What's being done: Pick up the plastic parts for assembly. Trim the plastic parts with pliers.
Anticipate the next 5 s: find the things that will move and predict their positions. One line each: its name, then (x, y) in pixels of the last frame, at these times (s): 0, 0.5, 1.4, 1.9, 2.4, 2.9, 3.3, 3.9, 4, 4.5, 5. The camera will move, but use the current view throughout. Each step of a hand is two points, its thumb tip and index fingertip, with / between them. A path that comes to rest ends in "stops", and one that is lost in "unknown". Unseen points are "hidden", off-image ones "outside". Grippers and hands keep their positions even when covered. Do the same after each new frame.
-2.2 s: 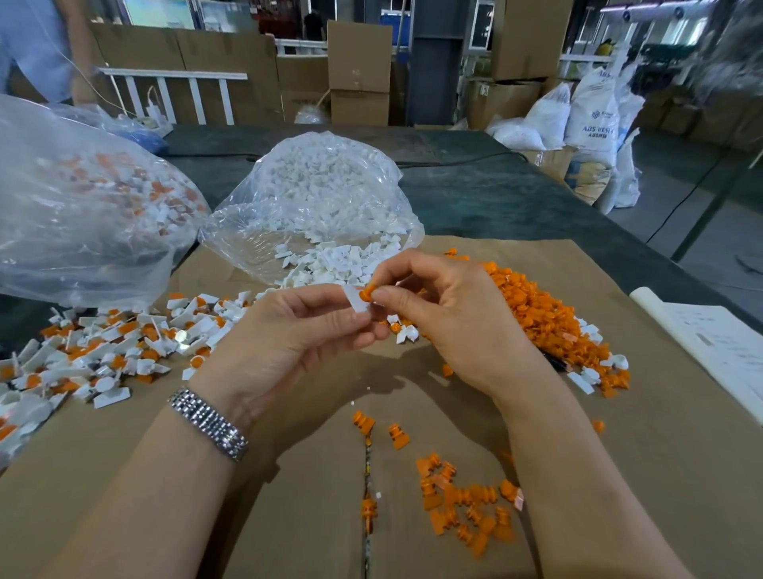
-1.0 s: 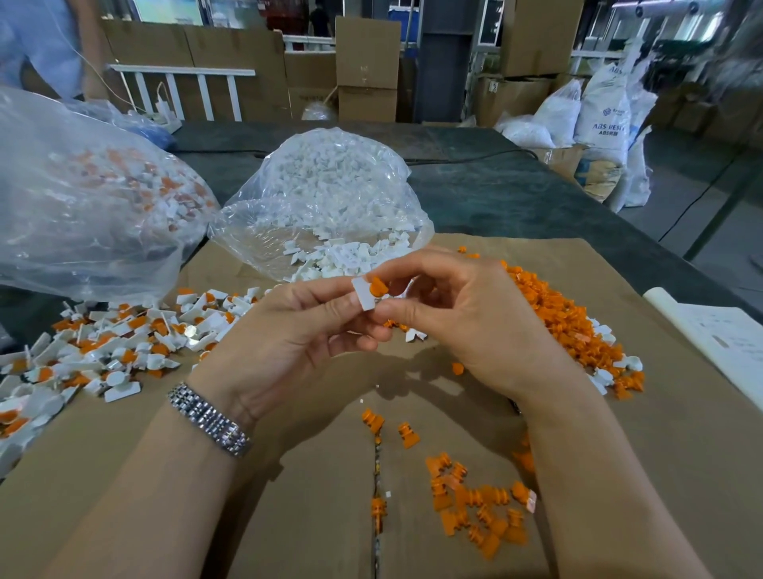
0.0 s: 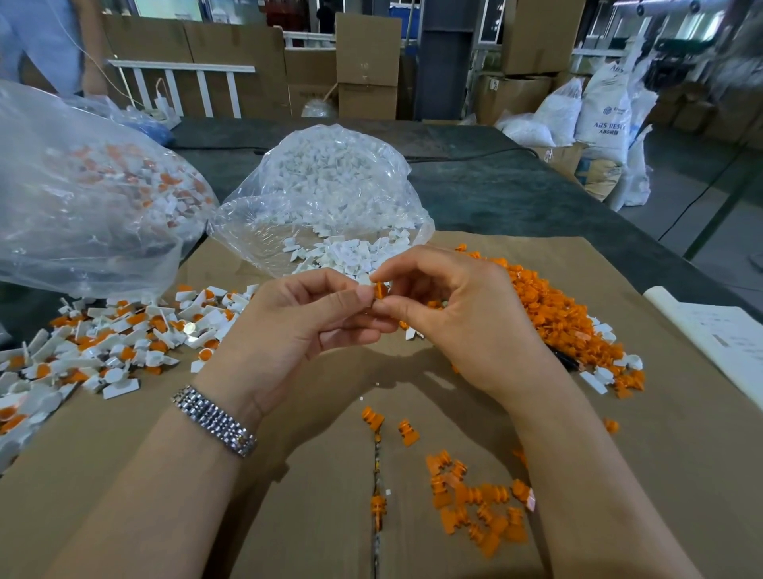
pliers with red and black handles: (563, 358) (563, 358) (416, 325) (398, 326) (390, 320) (458, 293) (484, 317) (503, 325) stops
white plastic tab: (371, 291) (364, 290) (341, 268) (341, 275) (340, 278) (343, 287) hidden hidden hidden hidden hidden
orange plastic clip: (379, 290) (372, 288) (348, 266) (349, 273) (346, 275) (352, 280) hidden hidden hidden hidden hidden
white plastic tab: hidden hidden hidden hidden hidden hidden hidden hidden (336, 329) (381, 347) (389, 303)
left hand: (369, 298)/(372, 305) (365, 288)/(365, 298) (348, 262)/(342, 277) (342, 272)/(338, 286) (339, 277)/(337, 288) (335, 269)/(337, 302) (242, 270)/(241, 274) (336, 309)/(338, 297) (349, 323)/(347, 315) (394, 341)/(377, 343) (380, 318)/(384, 296)
right hand: (381, 305)/(377, 280) (399, 298)/(392, 262) (400, 318)/(404, 347) (372, 321)/(385, 352) (353, 314)/(383, 352) (426, 279)/(437, 315) (446, 323)/(491, 301) (408, 335)/(399, 323) (397, 341)/(392, 335) (416, 326)/(416, 324) (405, 296)/(403, 270)

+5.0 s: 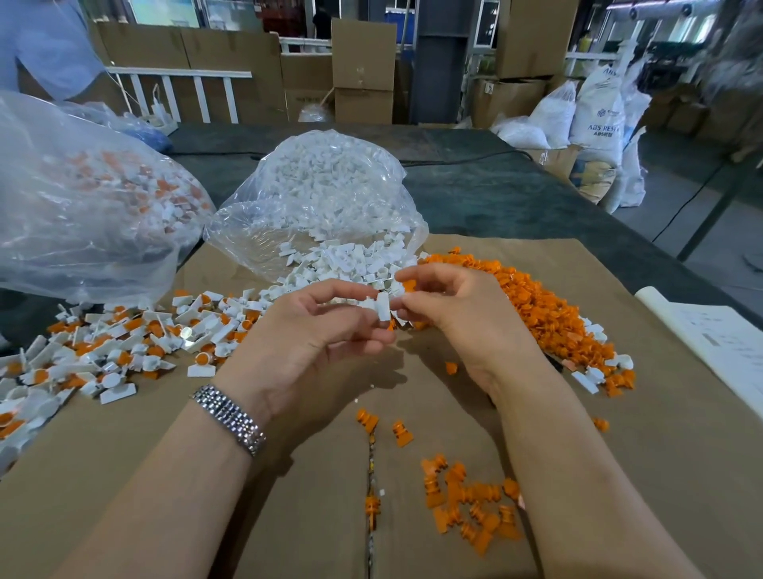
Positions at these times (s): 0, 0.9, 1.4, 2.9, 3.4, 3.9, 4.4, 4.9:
pliers with red and black handles: (553, 361) (553, 361) (553, 361) (553, 361) (465, 335) (389, 324) (374, 324) (359, 325)
white plastic tab: (383, 306) (368, 302) (371, 297) (360, 298) (339, 290) (327, 281) stops
orange plastic clip: (409, 285) (379, 296) (379, 292) (369, 295) (347, 286) (334, 276) (335, 276) (330, 281)
left hand: (373, 321)/(377, 299) (363, 309)/(376, 285) (364, 301)/(375, 281) (360, 305)/(358, 307) (344, 292)/(342, 289) (331, 278)/(328, 279) (329, 282)/(329, 283) (329, 290)/(326, 292)
right hand: (399, 298)/(396, 273) (389, 289)/(388, 294) (387, 280)/(386, 294) (364, 315)/(366, 288) (449, 343)/(492, 331) (382, 323)/(387, 350) (357, 320)/(375, 348) (347, 322)/(377, 353)

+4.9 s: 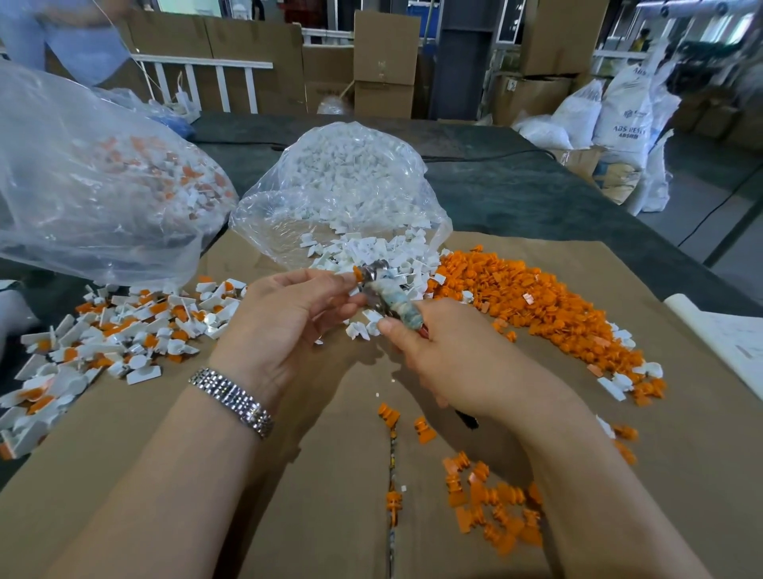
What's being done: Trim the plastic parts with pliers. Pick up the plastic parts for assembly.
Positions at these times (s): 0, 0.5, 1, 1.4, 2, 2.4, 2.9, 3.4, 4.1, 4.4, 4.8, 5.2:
pliers with red and black handles: (405, 318) (497, 309) (565, 358) stops
white plastic tab: (353, 278) (269, 284) hidden hidden hidden hidden hidden hidden hidden hidden hidden hidden
white plastic tab: hidden hidden (364, 325) (371, 301) (382, 288) (394, 300) (386, 284) (386, 286) (385, 281) (381, 275) (380, 279) (379, 273)
orange plastic clip: hidden hidden hidden (417, 304) (396, 285) (402, 293) (402, 281) (401, 284) (396, 277) stops
left hand: (356, 283)/(354, 285) (272, 273)/(263, 263) (365, 313)/(369, 305) (367, 311)/(376, 291) (383, 301)/(395, 282) (396, 301)/(398, 279) (384, 296)/(404, 279) (382, 297)/(394, 277) (384, 287)/(396, 267) (377, 283)/(392, 263) (376, 285)/(388, 267) (373, 279)/(386, 261)
right hand: (374, 316)/(403, 349) (472, 307)/(509, 305) (424, 310)/(430, 289) (417, 304)/(414, 298) (404, 286)/(403, 281) (411, 287)/(408, 294) (416, 284)/(400, 254) (406, 291)/(396, 269) (398, 287)/(393, 267) (388, 287)/(399, 258) (394, 287)/(389, 262) (393, 291)/(391, 259)

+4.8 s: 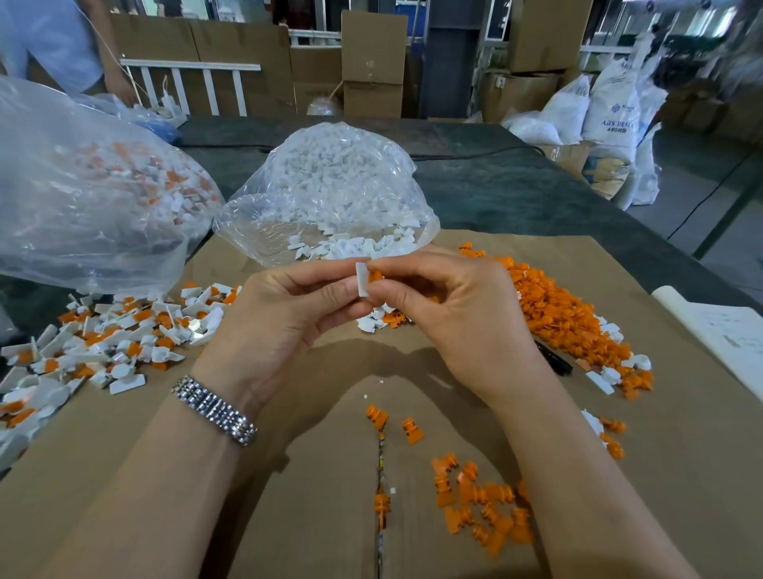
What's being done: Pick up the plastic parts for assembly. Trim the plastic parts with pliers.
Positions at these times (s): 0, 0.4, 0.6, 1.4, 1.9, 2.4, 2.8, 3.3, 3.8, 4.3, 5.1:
pliers with red and black handles: (548, 355) (548, 355) (548, 355) (548, 355) (473, 331) (382, 323) (373, 317) (370, 308) (459, 277) (479, 321) (509, 393)
white plastic tab: (362, 279) (361, 273) (364, 273) (361, 277) (339, 272) (321, 260) (327, 266) (326, 266) (340, 273) hidden hidden
orange plastic clip: (376, 276) (375, 273) (377, 274) (370, 279) (348, 269) (328, 257) (334, 261) (331, 260) (350, 264) hidden hidden
left hand: (358, 286)/(371, 267) (355, 279)/(368, 261) (352, 268)/(370, 270) (363, 285)/(365, 282) (348, 268)/(341, 271) (325, 256)/(317, 260) (332, 262)/(326, 267) (330, 266)/(323, 267) (333, 260)/(342, 267) (250, 265)/(254, 271) (365, 308)/(372, 300)
right hand: (377, 287)/(372, 262) (376, 292)/(373, 259) (381, 287)/(380, 266) (375, 292)/(371, 267) (455, 344)/(495, 338) (373, 322)/(374, 347) (357, 310)/(372, 343) (350, 308)/(375, 347) (439, 282)/(452, 298) (448, 319)/(484, 296) (422, 298)/(418, 300)

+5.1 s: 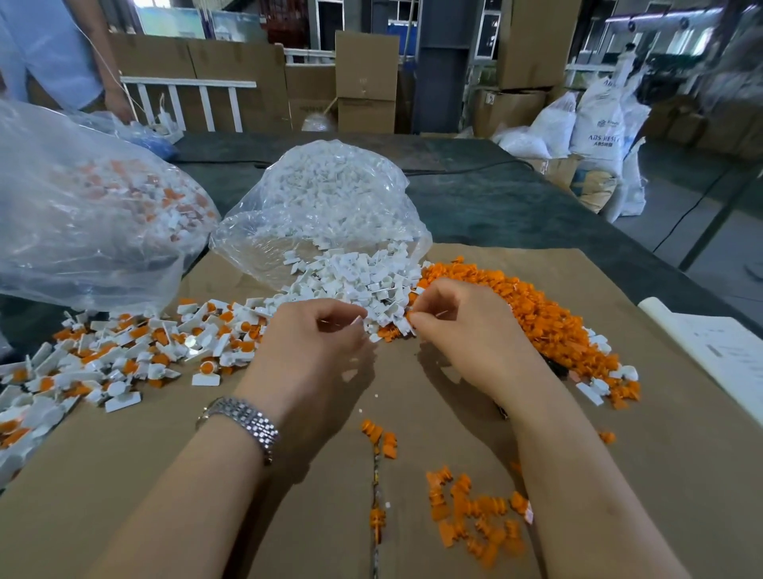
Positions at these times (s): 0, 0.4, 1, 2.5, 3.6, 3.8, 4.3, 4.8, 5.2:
pliers with red and black handles: (501, 408) (501, 408) (501, 408) (501, 408) (464, 306) (414, 311) (385, 325) (388, 323) (425, 303)
white plastic tab: (358, 320) (358, 311) (370, 302) (361, 295) (337, 282) (331, 278) (329, 278) (334, 286) (336, 287)
orange plastic clip: (412, 300) (404, 288) (382, 294) (371, 296) (345, 278) (338, 273) (336, 275) (340, 281) (342, 277)
left hand: (360, 323)/(366, 315) (368, 323)/(374, 302) (376, 313)/(376, 284) (362, 303)/(361, 304) (339, 282)/(339, 288) (333, 275)/(332, 280) (332, 278)/(331, 283) (336, 287)/(338, 297) (327, 274)/(336, 285)
right hand: (415, 313)/(412, 315) (411, 288)/(407, 288) (391, 292)/(388, 297) (371, 312)/(370, 289) (448, 315)/(467, 328) (400, 322)/(394, 334) (359, 322)/(374, 353) (361, 323)/(379, 354) (398, 308)/(420, 320)

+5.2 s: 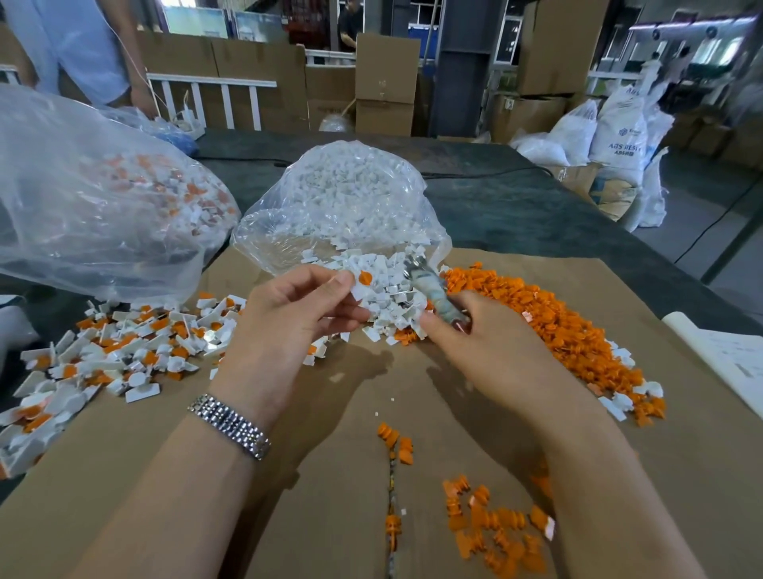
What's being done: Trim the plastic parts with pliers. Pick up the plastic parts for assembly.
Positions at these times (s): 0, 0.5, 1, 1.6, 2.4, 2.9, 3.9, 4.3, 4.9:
pliers with red and black handles: (446, 308) (474, 345) (515, 424) stops
white plastic tab: (358, 288) (330, 309) hidden hidden hidden hidden hidden hidden hidden
orange plastic clip: (365, 278) (336, 300) hidden hidden hidden hidden hidden hidden hidden
white plastic tab: hidden hidden hidden (370, 337) (395, 329) (395, 323) (383, 297) stops
orange plastic clip: hidden hidden hidden hidden (423, 291) (395, 313) (397, 296) stops
left hand: (349, 274)/(359, 285) (325, 290)/(325, 302) (340, 323)/(322, 310) (375, 330)/(369, 328) (390, 324)/(393, 314) (387, 343)/(390, 313) (380, 307)/(403, 297) (377, 307)/(401, 294) (373, 300)/(391, 295)
right hand: (418, 312)/(439, 325) (445, 354)/(487, 328) (444, 337)/(494, 319) (446, 333)/(430, 322) (428, 281)/(425, 280) (405, 306)/(403, 308) (403, 312)/(396, 281) (401, 308)/(393, 282) (397, 311)/(396, 292)

